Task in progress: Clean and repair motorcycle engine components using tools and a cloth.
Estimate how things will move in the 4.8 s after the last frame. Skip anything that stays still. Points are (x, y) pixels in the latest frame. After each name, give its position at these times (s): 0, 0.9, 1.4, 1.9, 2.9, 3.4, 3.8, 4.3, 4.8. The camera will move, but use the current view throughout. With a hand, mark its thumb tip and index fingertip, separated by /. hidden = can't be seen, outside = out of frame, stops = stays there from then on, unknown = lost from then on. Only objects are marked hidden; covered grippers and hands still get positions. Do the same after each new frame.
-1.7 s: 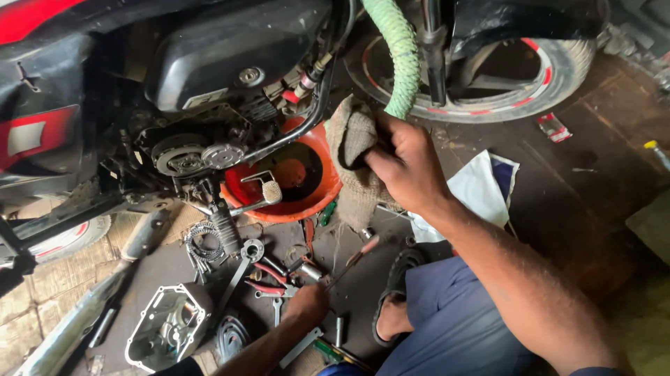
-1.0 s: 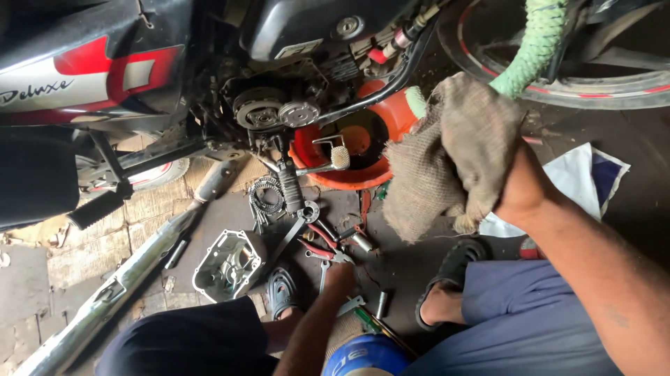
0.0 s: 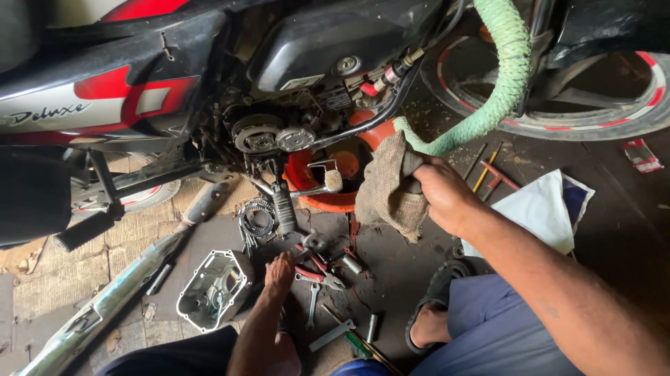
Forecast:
brown cloth rag: (390, 190) (349, 200) (367, 228) (329, 287) (411, 189) (415, 228) (410, 198) (384, 205) (379, 215)
steel clutch holder tool with round head: (307, 247) (355, 151) (323, 100) (203, 161) (354, 240) (373, 209) (379, 225) (384, 271) (453, 191)
left hand: (291, 259)/(289, 258) (334, 276)/(338, 224) (371, 297)/(349, 238) (289, 206)/(302, 199) (359, 287)/(355, 284) (350, 270)/(332, 258) (330, 273)/(326, 244) (364, 304)/(363, 301) (372, 272)/(367, 265)
right hand: (403, 161)/(388, 163) (390, 162)/(365, 164) (356, 247)/(358, 214) (344, 281)/(335, 274) (405, 160)/(392, 166) (420, 168)/(399, 169) (420, 181)/(410, 168) (395, 184)/(377, 172) (385, 184)/(366, 179)

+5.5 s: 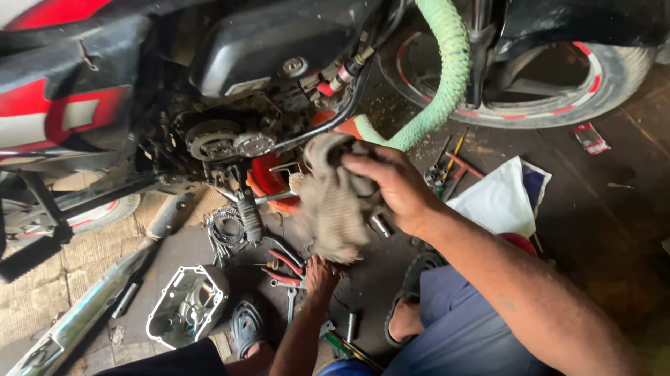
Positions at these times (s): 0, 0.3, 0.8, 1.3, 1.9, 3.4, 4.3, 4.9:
brown cloth rag: (335, 196) (360, 174) (302, 196) (337, 253) (330, 219) (331, 241) (393, 159) (385, 190)
large steel socket: (326, 255) (327, 249) (319, 244) (298, 232) (292, 236) (286, 254) hidden hidden
left hand: (340, 268)/(322, 251) (344, 262)/(335, 241) (312, 250)/(277, 208) (323, 262)/(270, 200) (309, 253)/(291, 207) (312, 260)/(300, 217) (410, 259)/(402, 250) (291, 272)/(292, 269)
right hand: (354, 165)/(344, 166) (386, 119)/(356, 133) (312, 218)/(299, 182) (334, 183)/(313, 201) (311, 214)/(316, 192) (325, 213)/(318, 220) (423, 179)/(397, 145) (393, 160)/(369, 141)

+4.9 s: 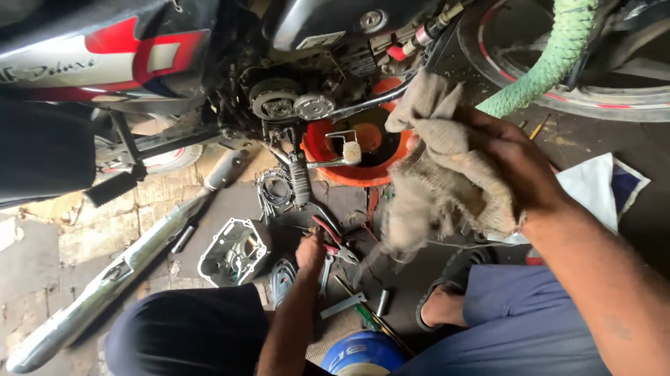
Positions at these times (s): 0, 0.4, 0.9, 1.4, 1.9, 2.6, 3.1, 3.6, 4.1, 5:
brown cloth rag: (445, 167) (409, 156) (398, 154) (364, 157) (392, 135) (343, 217) (342, 250) (368, 167) (359, 187) (361, 159)
flat steel blade strip: (342, 305) (331, 282) (306, 233) (248, 117) (270, 206) (248, 157) (219, 158) (284, 178) stops
left hand: (323, 237)/(324, 234) (356, 294)/(354, 287) (365, 278)/(363, 275) (290, 183)/(297, 179) (325, 237)/(325, 246) (309, 209)/(310, 198) (283, 160)/(284, 162) (292, 168)/(289, 160) (352, 248)/(351, 238) (349, 191)/(351, 181)
right hand: (461, 135)/(438, 112) (461, 135)/(429, 115) (437, 146)/(407, 119) (405, 157)/(384, 136) (417, 118)/(407, 113) (339, 211)/(338, 204) (332, 246)/(342, 239) (363, 163)/(360, 155) (356, 185)/(353, 176) (372, 151)/(359, 169)

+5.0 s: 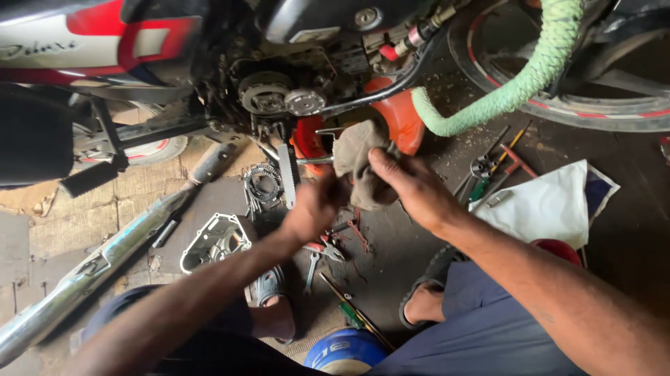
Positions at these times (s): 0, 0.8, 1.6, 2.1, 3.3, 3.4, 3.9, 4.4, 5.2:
brown cloth rag: (364, 165) (342, 153) (332, 172) (331, 193) (377, 160) (382, 164) (367, 177) (366, 180) (366, 185)
left hand: (346, 197)/(348, 186) (268, 162)/(268, 123) (306, 189)/(303, 167) (304, 181)/(310, 155) (411, 232)/(405, 230) (402, 236)/(398, 230) (329, 280)/(333, 277) (364, 331)/(372, 326) (367, 330)/(368, 324)
right hand: (376, 158)/(361, 175) (346, 135)/(329, 148) (324, 157)/(320, 166) (326, 182)/(330, 193) (391, 127)/(372, 142) (391, 130)/(373, 144) (370, 153)/(357, 163) (367, 157)/(355, 167) (365, 161)/(354, 168)

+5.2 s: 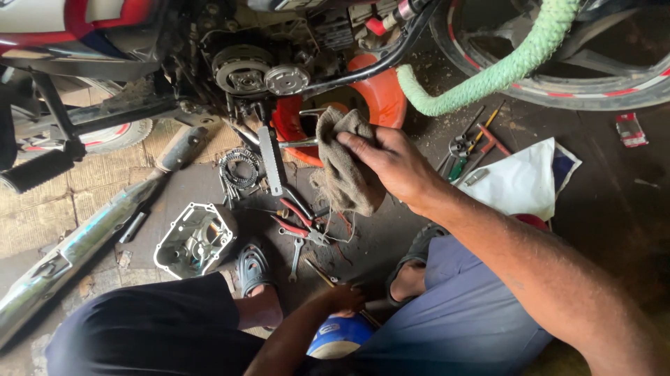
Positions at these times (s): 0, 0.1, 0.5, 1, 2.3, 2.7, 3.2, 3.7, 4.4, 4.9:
brown cloth rag: (349, 162) (347, 159) (349, 158) (343, 154) (334, 170) (374, 160) (356, 170) (428, 102) (381, 142) (344, 152)
green-handled screwdriver with yellow shaft: hidden hidden hidden (296, 251) hidden (325, 205) (318, 207) (343, 249) (409, 197) (445, 169)
long yellow-sleeved metal rod: (331, 284) (331, 284) (331, 284) (331, 284) (331, 284) (331, 284) (331, 284) (331, 284) (331, 284) (347, 261)
left hand: (354, 311)/(356, 304) (356, 308)/(355, 302) (345, 258)/(341, 256) (332, 213)/(327, 221) (313, 220)/(307, 175) (329, 235)/(330, 198) (327, 225)/(331, 223) (324, 267)/(323, 263) (343, 236)/(344, 236) (360, 268)/(357, 267)
right hand: (346, 136)/(335, 145) (344, 137)/(333, 147) (346, 134)/(335, 144) (347, 129)/(342, 145) (317, 206)/(330, 163) (369, 154)/(370, 155) (359, 145)/(356, 149) (424, 77)/(421, 74) (383, 121)/(382, 136) (357, 103)/(332, 123)

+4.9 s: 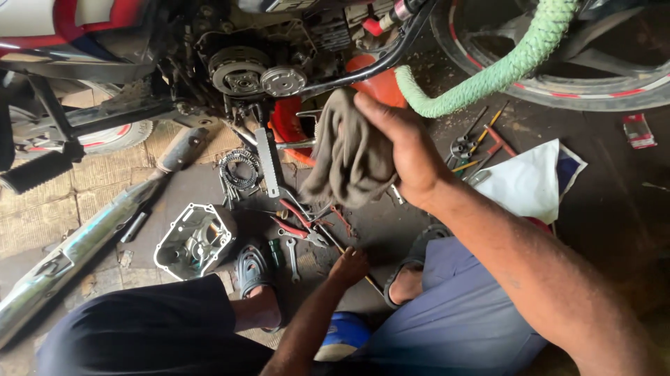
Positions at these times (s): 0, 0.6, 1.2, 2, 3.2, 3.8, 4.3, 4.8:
brown cloth rag: (349, 151) (363, 148) (338, 210) (301, 191) (278, 165) (216, 139) (262, 139) (257, 146)
long yellow-sleeved metal rod: (351, 259) (167, 142) (120, 85) (178, 113) (207, 158) (385, 200) (395, 169) (405, 137)
left hand: (363, 266)/(360, 265) (280, 176)/(284, 154) (165, 101)/(158, 85) (280, 160)/(292, 164) (243, 139)/(249, 131) (223, 115)/(214, 113) (283, 146)/(271, 129) (276, 153)/(264, 127)
right hand: (362, 103)/(338, 123) (360, 137)/(356, 146) (326, 210)/(343, 202) (337, 165)/(342, 180) (328, 207)/(315, 205) (393, 219)/(391, 219) (456, 173)/(464, 170) (300, 253)/(300, 248)

